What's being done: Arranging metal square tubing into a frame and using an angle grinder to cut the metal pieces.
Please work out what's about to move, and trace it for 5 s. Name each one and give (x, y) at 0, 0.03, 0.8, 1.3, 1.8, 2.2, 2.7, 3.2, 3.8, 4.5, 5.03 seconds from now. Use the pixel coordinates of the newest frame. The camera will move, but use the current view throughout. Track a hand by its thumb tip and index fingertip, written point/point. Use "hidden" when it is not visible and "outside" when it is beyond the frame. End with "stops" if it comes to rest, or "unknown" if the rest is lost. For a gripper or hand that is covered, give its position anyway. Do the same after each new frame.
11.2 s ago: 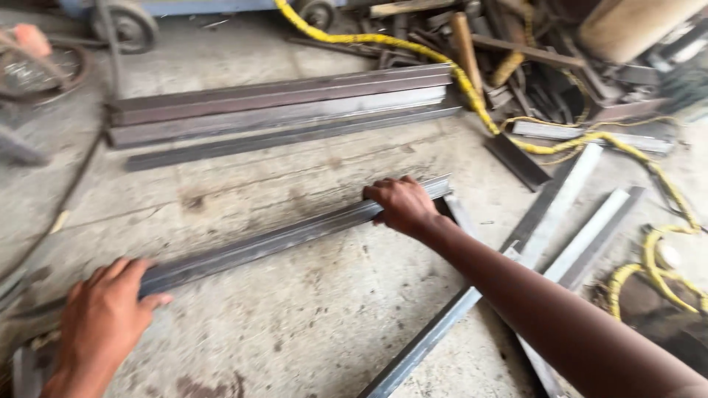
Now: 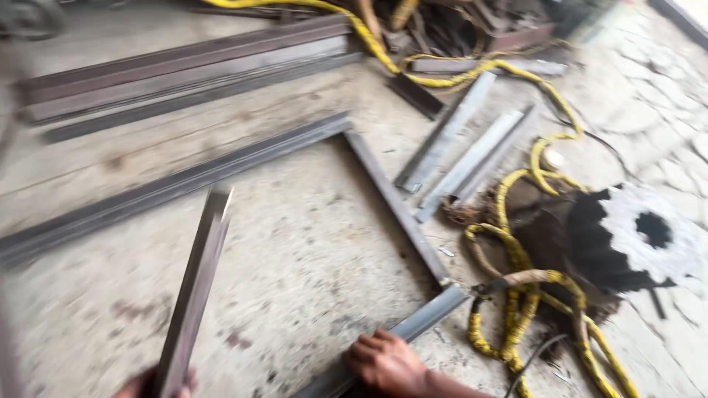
long dark steel angle bar: (171, 191) (171, 191) (171, 191) (171, 191) (171, 191) (171, 191) (171, 191) (171, 191) (171, 191) (171, 191) (301, 139)
long blue-grey steel angle bar: (382, 346) (389, 338) (474, 253) (474, 253) (474, 253) (474, 253) (474, 253) (474, 253) (474, 253) (463, 285) (460, 294)
short brown steel angle bar: (194, 298) (206, 278) (418, 220) (440, 152) (473, 189) (437, 198) (420, 208) (415, 199) (416, 191) (431, 179) (431, 179)
left hand: (176, 382)/(173, 362) (187, 360)/(185, 339) (433, 198)/(416, 208) (461, 146)/(420, 135) (444, 169)/(448, 171) (421, 179)/(444, 189) (415, 189)/(421, 198) (406, 198)/(422, 195) (402, 178)/(413, 191) (406, 168)/(412, 152) (315, 162)/(293, 143)
right hand: (363, 376)/(351, 357) (360, 372)/(350, 354) (465, 299)/(467, 277) (473, 283)/(474, 255) (591, 250)/(598, 219) (502, 263)/(500, 247) (482, 278)/(477, 269) (468, 274)/(474, 269) (504, 280)/(500, 282) (457, 318)/(457, 337) (443, 330)/(442, 347)

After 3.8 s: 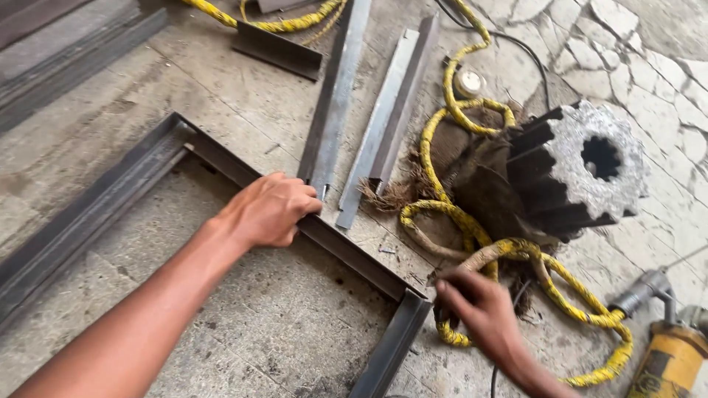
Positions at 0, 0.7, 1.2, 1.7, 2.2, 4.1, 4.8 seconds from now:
long dark steel angle bar: (83, 207) (83, 207) (125, 179) (140, 183) (140, 183) outside (113, 179)
long blue-grey steel angle bar: (389, 352) (393, 356) (393, 358) (396, 352) (399, 353) (390, 321) (380, 347)
short brown steel angle bar: (301, 219) (307, 221) (307, 221) (307, 221) (301, 215) (291, 231) (291, 231)
left hand: (279, 201)/(301, 212) (272, 204)/(270, 179) (156, 207)/(106, 194) (258, 224)/(278, 173) (324, 237)/(334, 249) (128, 209)/(99, 196) (133, 201)/(96, 193)
right hand: (438, 289)/(434, 286) (401, 350)/(407, 367) (390, 372)/(395, 380) (376, 388)/(371, 368) (383, 384)/(361, 366) (351, 335)/(341, 329) (368, 375)/(368, 374)

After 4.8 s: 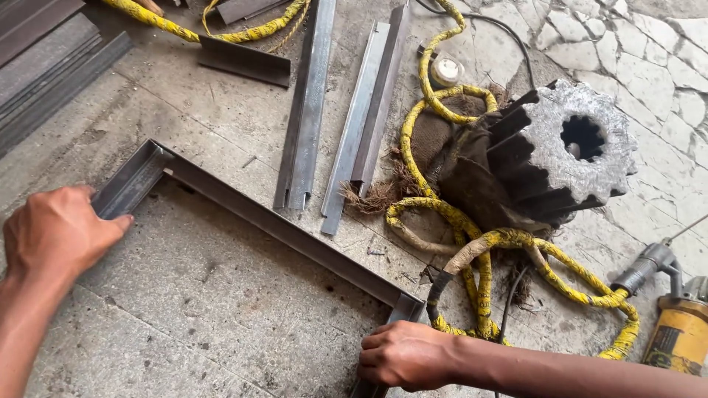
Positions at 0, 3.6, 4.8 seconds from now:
long dark steel angle bar: (94, 208) outside outside
short brown steel angle bar: (282, 230) (282, 230) (271, 207)
left hand: (121, 225)/(82, 222) (101, 222)/(90, 221) (89, 225)/(95, 228)

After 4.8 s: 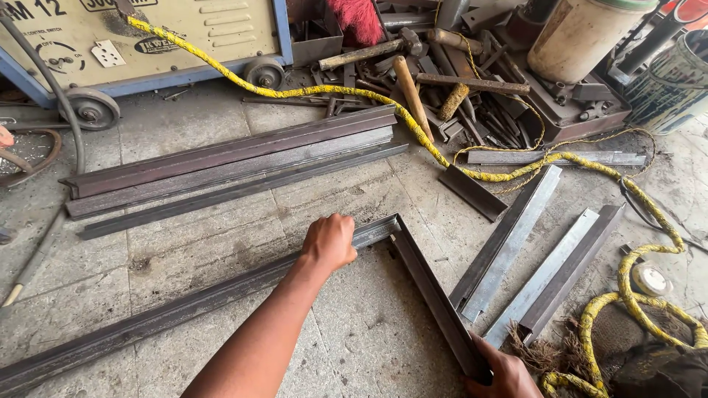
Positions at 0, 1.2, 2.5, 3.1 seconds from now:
long dark steel angle bar: (199, 303) (302, 235) (244, 274) (244, 274)
short brown steel angle bar: (440, 301) (449, 312) outside outside
left hand: (334, 241)/(338, 245) (351, 242)/(337, 232) outside outside
right hand: (470, 381)/(470, 329) (507, 386)/(489, 351) outside outside

